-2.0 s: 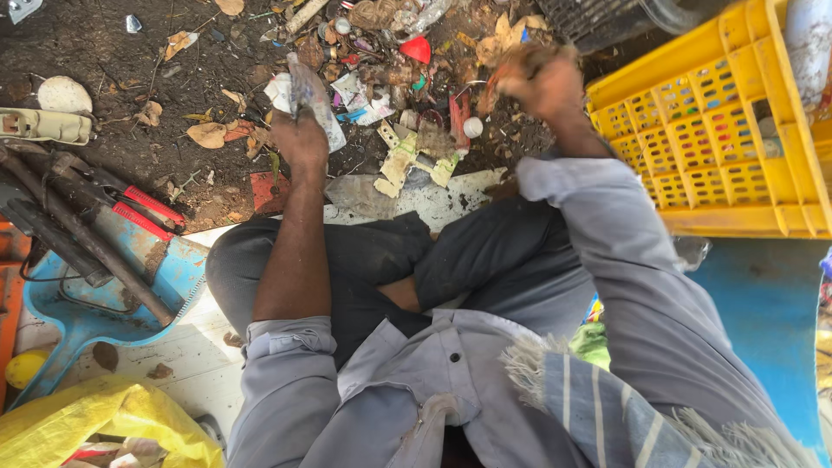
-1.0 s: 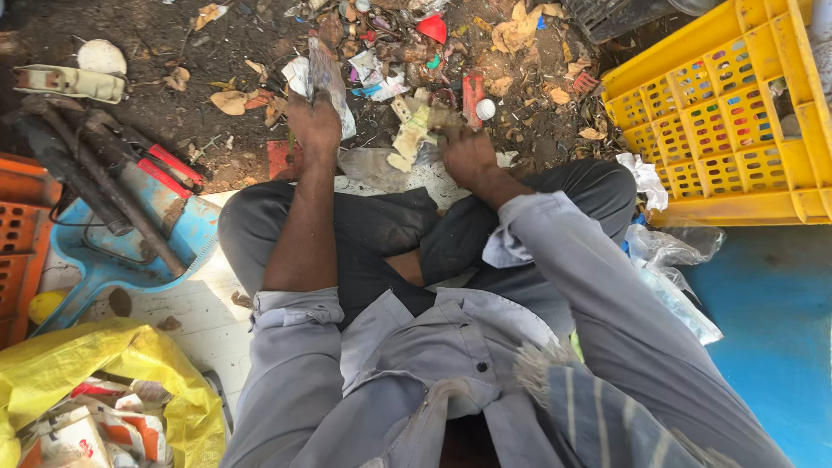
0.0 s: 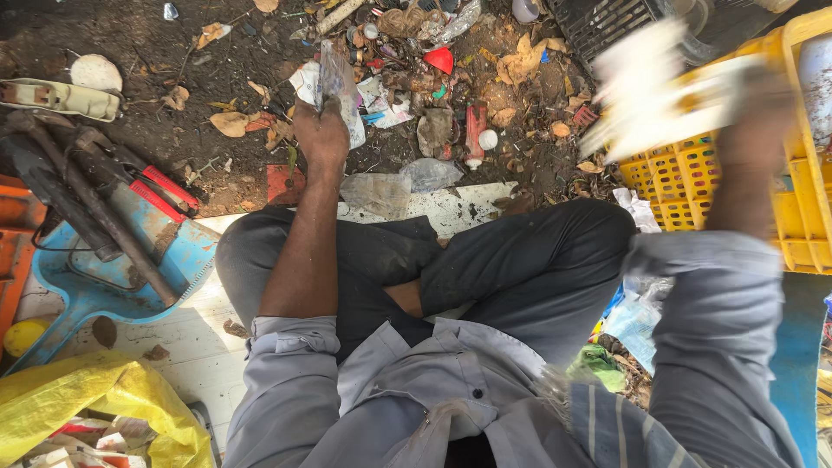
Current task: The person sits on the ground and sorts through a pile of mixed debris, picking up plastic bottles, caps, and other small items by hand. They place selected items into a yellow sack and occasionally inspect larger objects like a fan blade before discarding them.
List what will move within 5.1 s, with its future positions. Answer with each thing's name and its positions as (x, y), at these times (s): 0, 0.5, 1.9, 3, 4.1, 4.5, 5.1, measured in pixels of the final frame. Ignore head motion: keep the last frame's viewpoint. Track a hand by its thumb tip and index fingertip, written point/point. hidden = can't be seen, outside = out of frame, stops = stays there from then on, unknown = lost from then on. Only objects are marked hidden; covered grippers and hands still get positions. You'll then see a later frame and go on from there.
bunch of crumpled wrappers: (331, 85) (331, 93) (376, 101) (330, 97) outside outside outside
clear dirty plastic film: (397, 186) (397, 186) (390, 101) (344, 103) hidden hidden hidden
left hand: (332, 101)/(327, 91) (331, 107)/(320, 92) (382, 128)/(372, 107) (329, 118)/(322, 95) outside outside outside
right hand: (681, 126)/(675, 113) (428, 122)/(451, 125) (416, 148)/(415, 107) (541, 100)/(540, 79) (477, 144)/(478, 138) (482, 148)/(484, 139) (440, 188)/(435, 175)

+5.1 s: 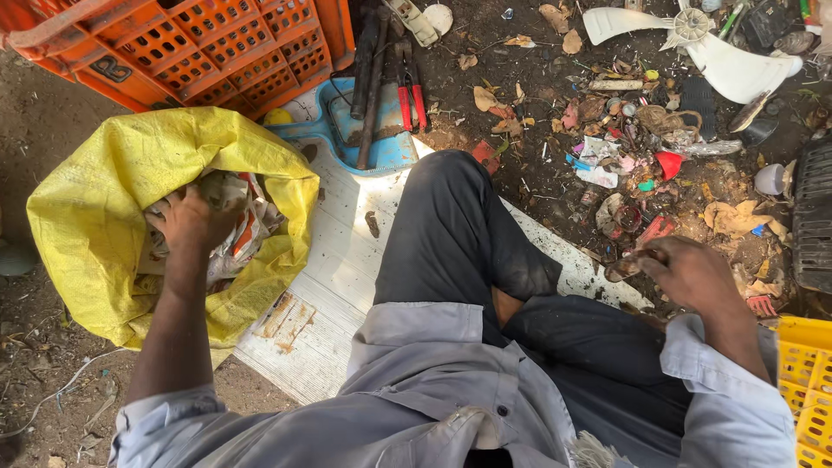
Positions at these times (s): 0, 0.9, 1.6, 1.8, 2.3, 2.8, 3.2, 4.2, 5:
white bottle cap: (678, 280) (678, 280) (678, 280) (678, 280) (678, 280) (678, 280) (624, 251) (582, 221) (617, 253)
brown fibrous clump: (660, 122) (660, 122) (781, 139) (809, 268) hidden hidden hidden hidden hidden
clump of tan dry leaves: (734, 218) (734, 218) (734, 218) (734, 218) (800, 257) (791, 300) (783, 337) stops
curved beige plastic shard: (610, 214) (610, 214) (610, 214) (610, 214) (610, 214) (610, 214) (617, 219) (640, 234) (652, 232)
left hand: (243, 199)/(193, 187) (613, 146)/(609, 133) (607, 153)/(604, 144) (617, 154)/(614, 147) (608, 167)/(605, 160) (610, 173)/(609, 164) (619, 212)/(616, 217) (623, 187)/(614, 198) (607, 160)/(610, 182)
right hand: (642, 262)/(645, 253) (681, 269)/(708, 253) (762, 146)/(788, 131) (820, 290)/(822, 271) (774, 266)/(790, 246) (739, 298)/(758, 279) (655, 256)/(680, 246) (643, 236)/(658, 232) (645, 224)/(654, 220)

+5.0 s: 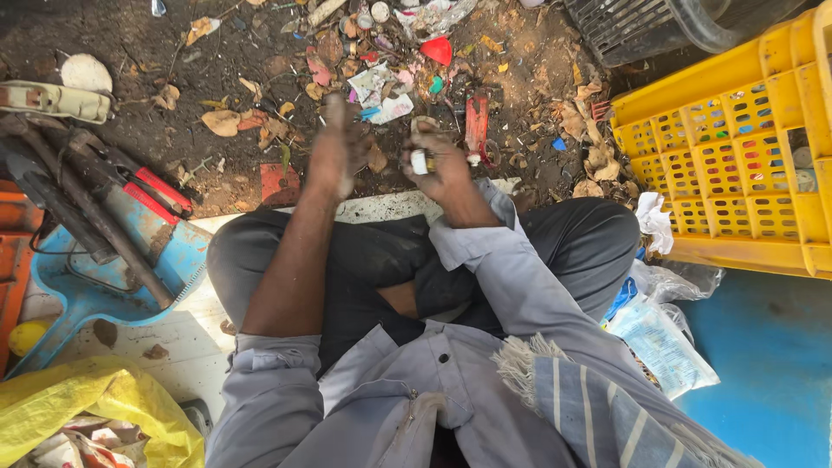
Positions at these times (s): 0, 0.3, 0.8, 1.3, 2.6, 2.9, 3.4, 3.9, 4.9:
pink toothbrush: hidden hidden hidden hidden (407, 96) (361, 123) hidden hidden hidden
curved beige plastic shard: (424, 127) (424, 127) (463, 110) hidden hidden hidden hidden hidden hidden
dark red round lid: (441, 104) (441, 104) (441, 104) (441, 104) (441, 104) (441, 104) (388, 134) (316, 175) (531, 159)
left hand: (329, 101)/(356, 109) (312, 90)/(324, 98) (352, 102)/(349, 107) (363, 110)/(354, 110) (360, 96)/(374, 111) (356, 110)/(360, 123) outside (300, 175)/(291, 137) (357, 133)/(350, 122)
right hand: (413, 132)/(418, 119) (811, 91)/(763, 59) (468, 118)/(470, 106) (491, 162)/(494, 141) (445, 138)/(449, 144) (419, 167)/(429, 136) (376, 166)/(380, 145) (402, 167)/(383, 149) (541, 159)/(540, 153)

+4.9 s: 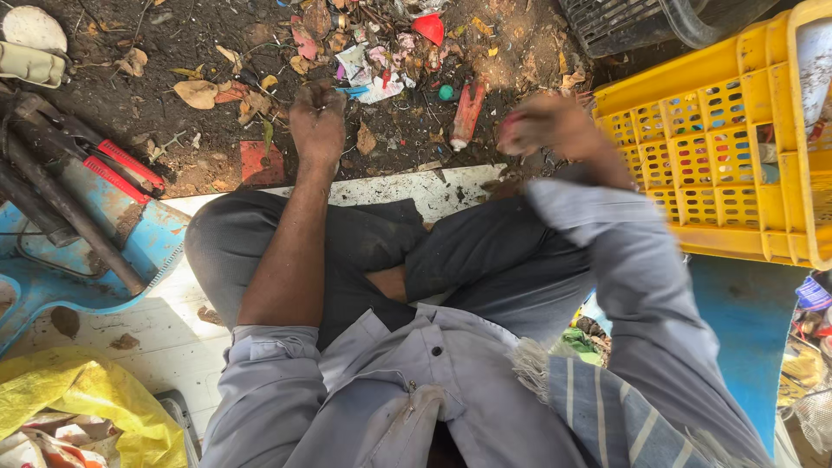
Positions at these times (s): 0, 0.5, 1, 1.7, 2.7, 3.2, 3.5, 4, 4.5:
left hand: (338, 98)/(330, 86) (345, 95)/(334, 87) (346, 95)/(338, 90) (321, 96)/(330, 91) (294, 78)/(305, 84) (279, 74)/(299, 75) (297, 74)/(309, 87) (307, 74)/(341, 89) (320, 85)/(367, 108)
right hand: (526, 130)/(524, 125) (418, 93)/(435, 88) outside (406, 104)/(415, 98) (329, 19)/(343, 27) (358, 44)/(361, 41) (377, 76)/(395, 75) (371, 127)/(376, 117) (364, 154)/(374, 124)

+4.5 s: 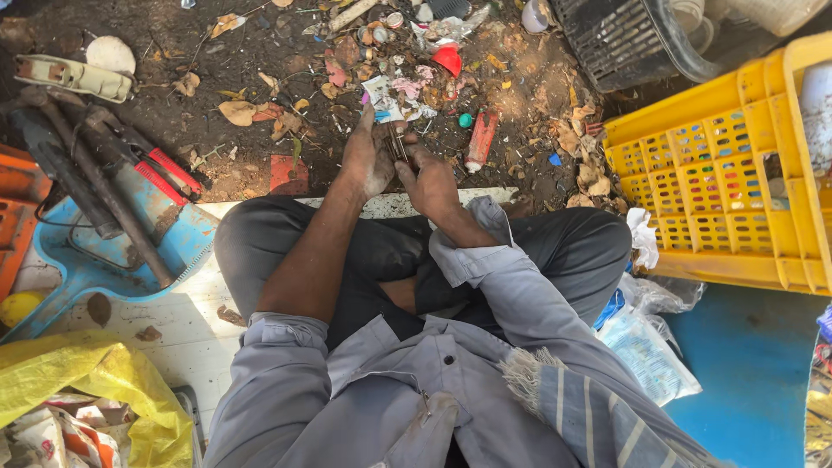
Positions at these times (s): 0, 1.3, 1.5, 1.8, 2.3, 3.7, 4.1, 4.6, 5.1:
red cone-shaped cap: (447, 58) (447, 58) (447, 58) (447, 58) (447, 58) (447, 58) (447, 58) (474, 42) (480, 122)
small green cap: (465, 120) (465, 120) (465, 120) (465, 120) (465, 120) (465, 120) (432, 92) (429, 110) (426, 126)
left hand: (364, 99)/(405, 122) (175, 37)/(220, 49) outside (304, 77)/(316, 91) (392, 144)/(380, 132) (422, 120)/(414, 118) (399, 87)/(401, 98) (385, 86)/(387, 94) (420, 137)/(425, 126)
right hand: (399, 163)/(410, 137) (443, 183)/(444, 159) (446, 185)/(444, 156) (465, 149)/(478, 153) (444, 190)/(455, 153) (494, 129)/(498, 105) (439, 88)/(437, 82) (481, 48)/(483, 44) (488, 124)/(495, 115)

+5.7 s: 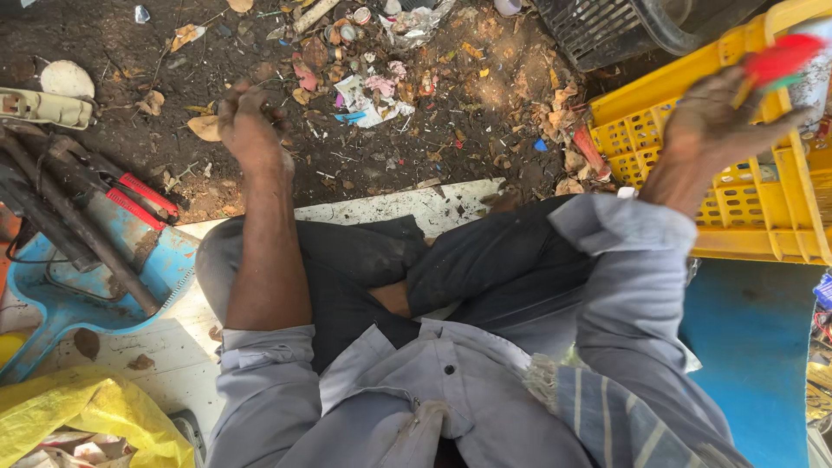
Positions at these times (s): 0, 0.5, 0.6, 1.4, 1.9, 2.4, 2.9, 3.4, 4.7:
small blue plastic clip: (348, 117) (348, 117) (339, 92) (500, 101) (459, 88) (639, 54) hidden hidden hidden
flat beige plastic strip: hidden hidden hidden hidden (331, 78) (633, 43) hidden hidden hidden
white wrapper with pink print: (381, 110) (381, 110) (381, 110) (381, 110) (381, 110) (381, 110) (360, 122) (426, 99) hidden
left hand: (259, 97)/(248, 85) (276, 96)/(275, 93) (280, 89)/(280, 85) (343, 88)/(342, 78) (306, 94)/(310, 89) (331, 115)/(330, 112) (346, 104)/(340, 106) (340, 112)/(341, 112) outside
right hand: (811, 96)/(761, 56) (333, 106)/(334, 98) (354, 100)/(357, 96) (475, 97)/(479, 89) (458, 84)/(462, 70) (679, 56)/(674, 39) (421, 139)/(430, 106) (422, 117)/(433, 128) (408, 188)/(410, 162)

